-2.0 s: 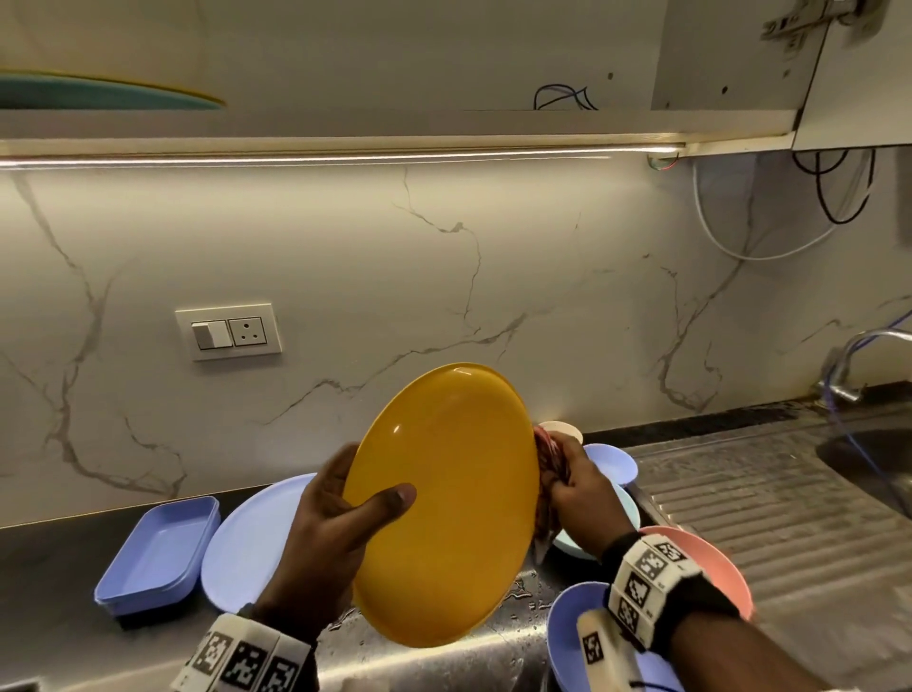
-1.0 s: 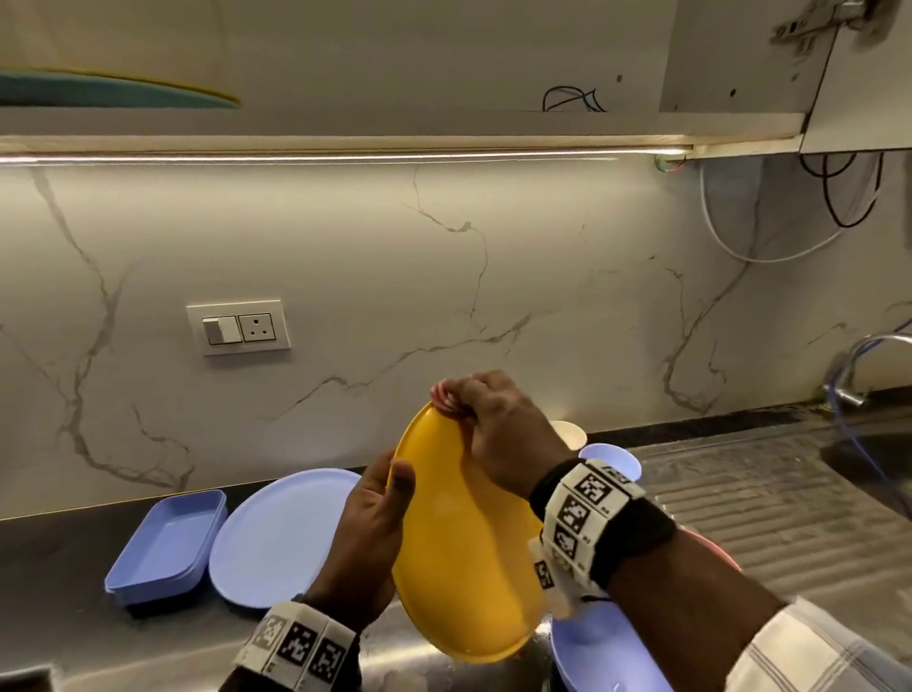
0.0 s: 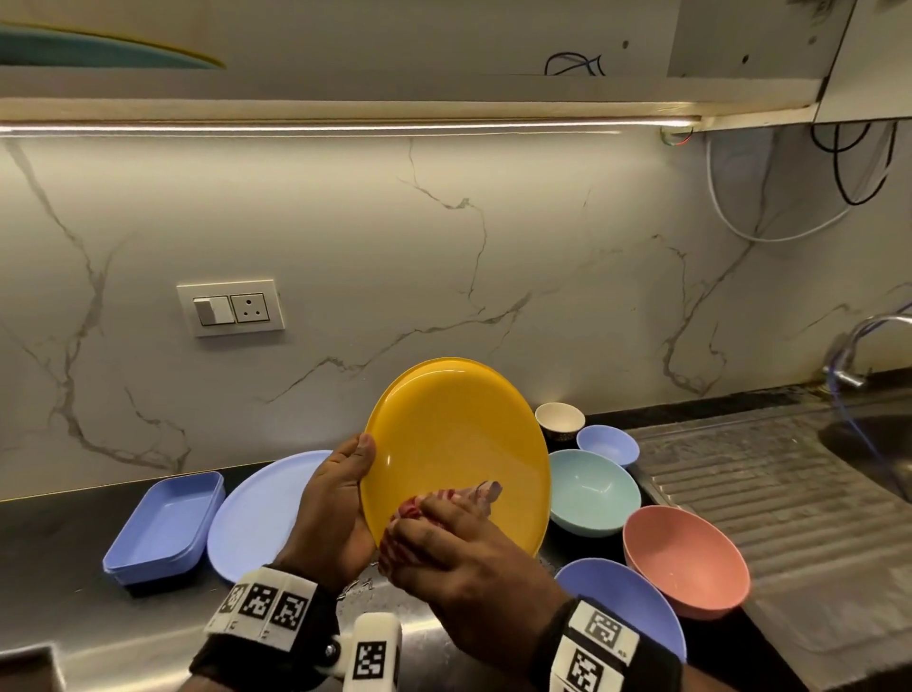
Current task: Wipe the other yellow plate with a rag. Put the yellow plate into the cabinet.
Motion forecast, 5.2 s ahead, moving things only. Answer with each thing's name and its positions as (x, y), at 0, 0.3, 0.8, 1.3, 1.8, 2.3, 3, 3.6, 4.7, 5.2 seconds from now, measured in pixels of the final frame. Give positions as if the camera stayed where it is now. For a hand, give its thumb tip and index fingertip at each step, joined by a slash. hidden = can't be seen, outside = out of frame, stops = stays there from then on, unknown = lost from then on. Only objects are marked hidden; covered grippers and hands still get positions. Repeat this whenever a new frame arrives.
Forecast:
yellow plate: (456, 457) (440, 463) (435, 483) (450, 458) (459, 490) (435, 469) (434, 485) (391, 436) (376, 331) outside
red and white checked rag: (435, 511) (488, 527) (521, 397) (402, 495) (498, 384) (461, 522) (542, 438) (549, 563) hidden hidden
left hand: (364, 434)/(397, 427) (340, 425)/(372, 417) (332, 428)/(367, 427) (353, 433)/(386, 430) (354, 435)/(387, 429) (340, 440)/(363, 427) (309, 450)/(337, 438) (304, 428)/(334, 417) (222, 265)/(236, 253) unknown
right hand: (418, 583)/(387, 568) (474, 599)/(454, 593) (528, 415)/(513, 369) (420, 532)/(391, 492) (528, 402)/(503, 371) (473, 561)/(454, 511) (549, 463)/(537, 421) (556, 546)/(543, 498) (480, 299)/(475, 240) outside

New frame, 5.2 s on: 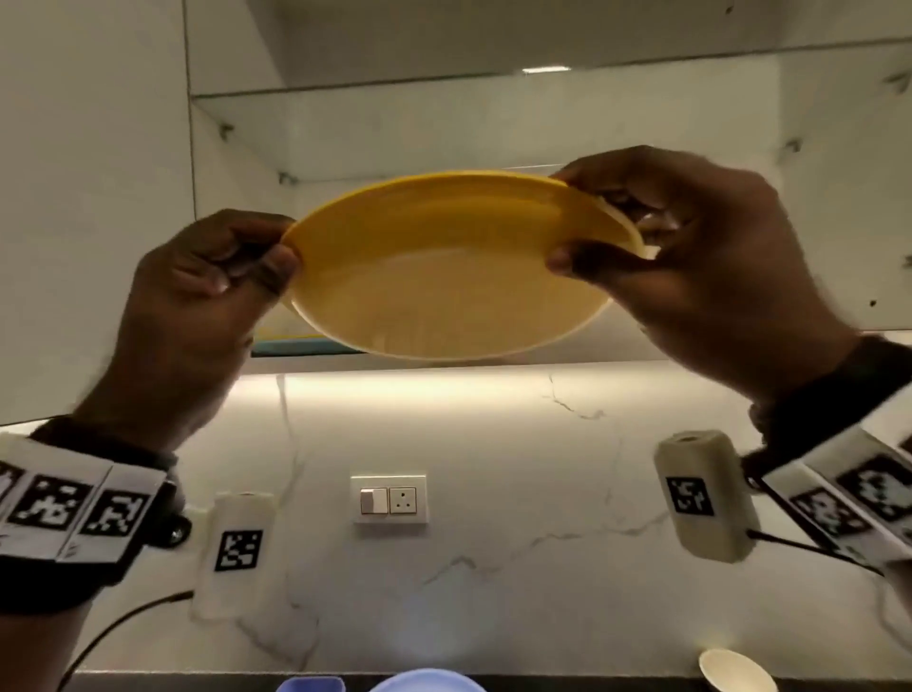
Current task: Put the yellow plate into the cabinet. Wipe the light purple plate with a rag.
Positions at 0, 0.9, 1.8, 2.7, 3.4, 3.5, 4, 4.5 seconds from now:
yellow plate: (459, 265) (348, 326) (347, 313) stops
red and white checked rag: hidden hidden hidden outside outside outside outside (651, 616)
light purple plate: (428, 682) (428, 682) (428, 682) outside outside outside outside outside
left hand: (296, 238)/(300, 226) (266, 324)/(276, 320) (376, 625)/(377, 591) outside outside outside (456, 683)/(476, 684) (549, 678)/(567, 656)
right hand: (547, 259)/(557, 184) (374, 346)/(382, 306) (408, 663)/(403, 633) outside outside outside outside/(662, 660) (663, 635)/(649, 600)

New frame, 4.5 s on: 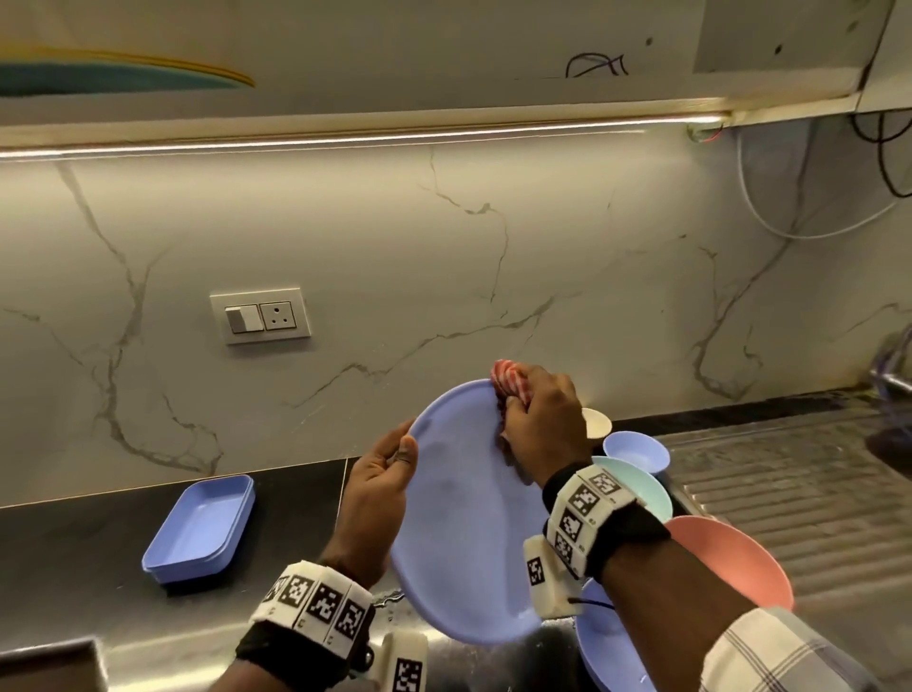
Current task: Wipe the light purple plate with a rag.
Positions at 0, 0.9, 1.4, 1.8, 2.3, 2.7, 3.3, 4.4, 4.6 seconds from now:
red and white checked rag: (509, 382) (390, 489) (442, 450) (491, 407) (485, 536) (466, 427) (446, 398) (471, 564) (428, 598)
light purple plate: (467, 511) (488, 483) (459, 515) (470, 520) (439, 484) (447, 490) (459, 496) (441, 472) (440, 476)
left hand: (409, 440)/(428, 423) (363, 413)/(414, 415) (377, 438)/(401, 433) (396, 433)/(410, 412) (353, 418)/(360, 398) (371, 418)/(380, 396) (387, 415)/(399, 398) (373, 407)/(374, 384) (372, 418)/(369, 397)
right hand: (516, 395)/(509, 370) (404, 503)/(385, 475) (473, 452)/(442, 445) (530, 418)/(497, 401) (513, 554)/(485, 513) (490, 447)/(464, 408) (465, 415)/(445, 381) (504, 581)/(469, 566) (450, 620)/(414, 588)

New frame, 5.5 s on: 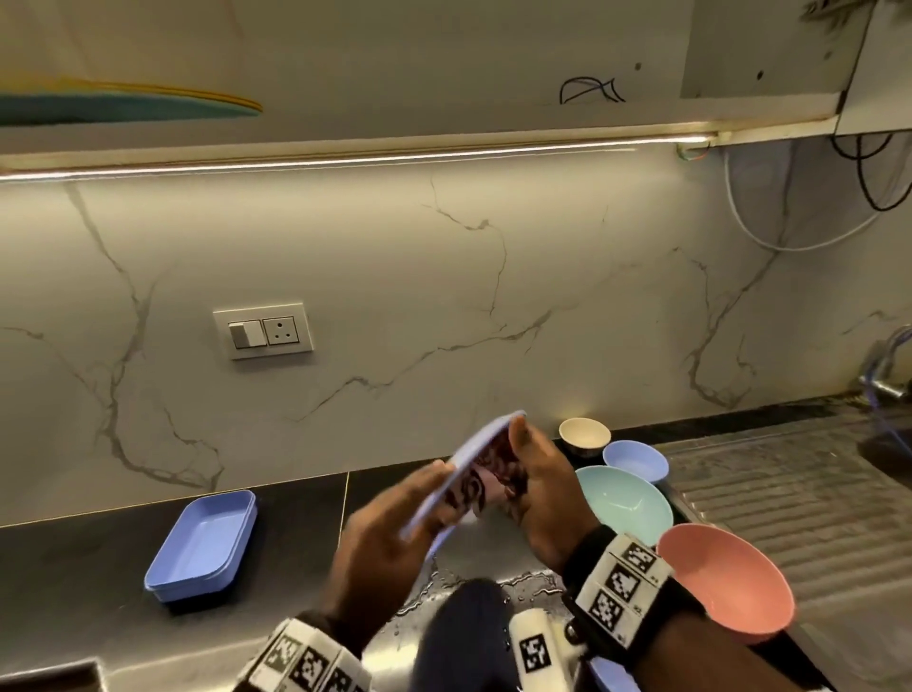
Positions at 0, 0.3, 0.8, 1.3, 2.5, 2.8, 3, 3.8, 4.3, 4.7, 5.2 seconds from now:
red and white checked rag: (489, 478) (529, 527) (567, 510) (422, 392) (458, 586) (472, 402) (420, 384) (419, 526) (485, 538) (495, 399) (370, 553)
light purple plate: (459, 474) (457, 484) (431, 491) (439, 518) (399, 437) (418, 484) (437, 516) (432, 484) (393, 484) (397, 506) (403, 483)
left hand: (449, 512)/(449, 462) (393, 509)/(396, 475) (343, 487)/(349, 463) (412, 485)/(397, 446) (362, 448)/(352, 411) (379, 465)/(373, 440) (394, 458)/(402, 440) (352, 469)/(382, 464) (289, 454)/(323, 442) (281, 462)/(317, 451) (307, 458)/(330, 456)
right hand: (509, 422)/(491, 432) (509, 470)/(505, 442) (535, 491)/(546, 458) (446, 427)/(401, 408) (446, 548)/(444, 543) (474, 399)/(454, 366) (428, 397)/(415, 377) (388, 591)/(358, 576) (486, 545)/(478, 556) (499, 412)/(495, 381) (388, 582)/(356, 576)

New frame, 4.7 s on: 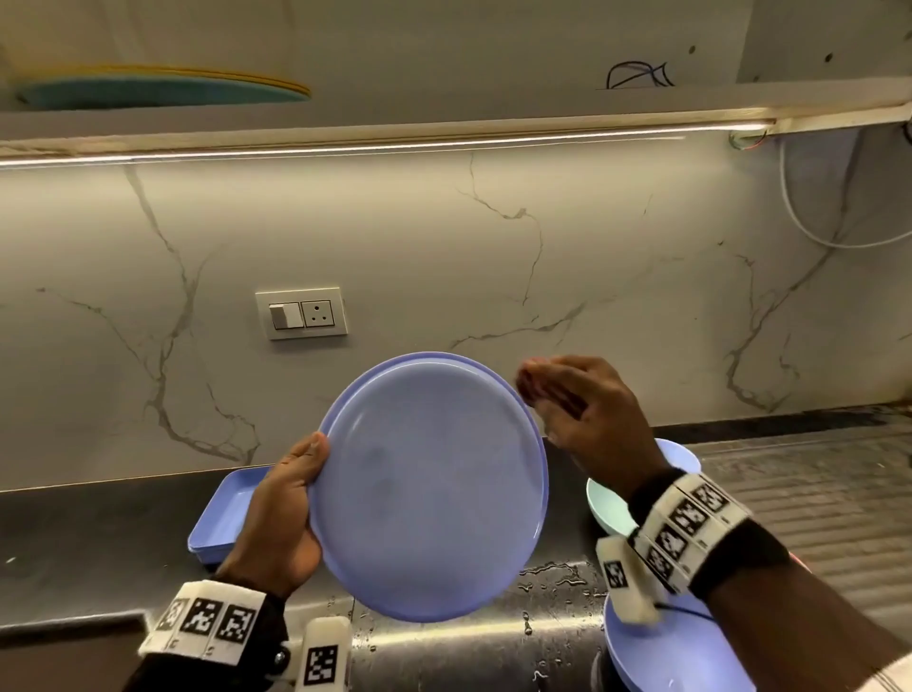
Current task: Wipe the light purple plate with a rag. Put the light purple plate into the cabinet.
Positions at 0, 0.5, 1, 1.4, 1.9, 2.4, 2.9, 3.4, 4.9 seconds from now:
red and white checked rag: (532, 387) (406, 529) (501, 405) (386, 608) (524, 645) hidden hidden hidden (498, 640)
light purple plate: (429, 487) (436, 465) (440, 487) (419, 459) (406, 487) (392, 312) outside outside hidden
left hand: (321, 438)/(354, 430) (346, 435)/(368, 435) (343, 444)/(367, 443) (322, 442)/(346, 432) (342, 464)/(362, 470) (244, 322)/(267, 300) outside outside (491, 646)/(467, 575)
right hand: (534, 401)/(531, 369) (420, 558)/(391, 550) (527, 433)/(504, 397) (424, 629)/(392, 587) (509, 578)/(513, 502) (495, 312)/(494, 271) outside (242, 7)/outside (501, 652)/(503, 593)

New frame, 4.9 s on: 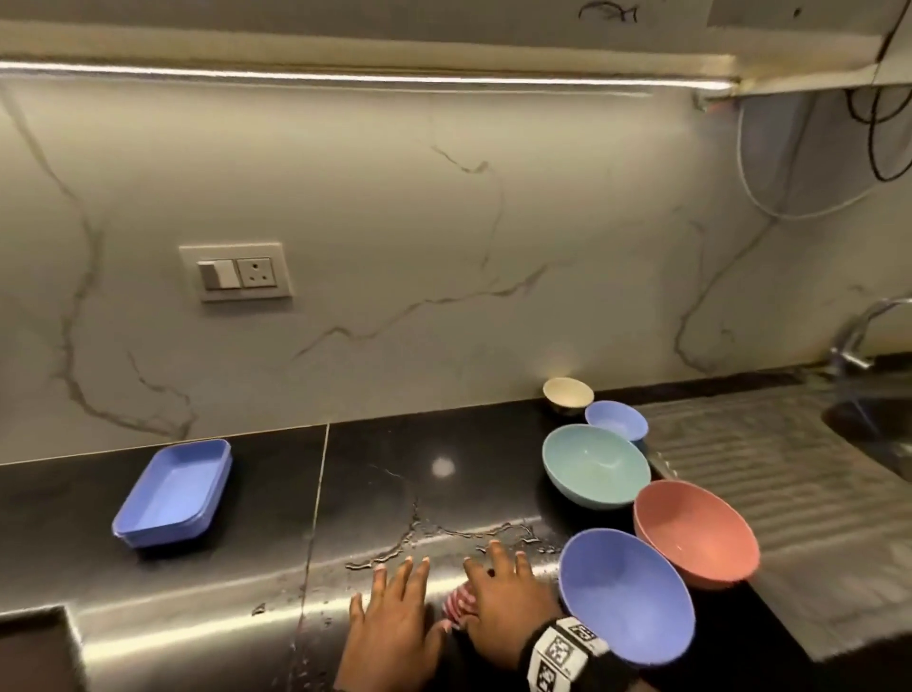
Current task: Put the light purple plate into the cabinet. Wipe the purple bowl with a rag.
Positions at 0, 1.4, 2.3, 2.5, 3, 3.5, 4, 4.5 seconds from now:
red and white checked rag: (459, 606) (660, 550) (551, 486) (601, 464) (685, 456) (683, 430) (606, 394) (563, 461)
purple bowl: (626, 594) (767, 591) (657, 586) (726, 561) (861, 512) (826, 430) (789, 437) (739, 428)
left hand: (451, 611)/(426, 543) (519, 548)/(522, 554) (494, 492)/(469, 454) (542, 473)/(510, 428) (636, 459)/(582, 401) (620, 457)/(605, 383) (563, 429)/(551, 392) (536, 439)/(527, 399)
right hand: (460, 615)/(462, 558) (641, 520)/(638, 489) (542, 506)/(540, 462) (584, 478)/(582, 436) (658, 471)/(662, 432) (672, 454)/(664, 413) (606, 416)/(593, 387) (555, 465)/(530, 432)

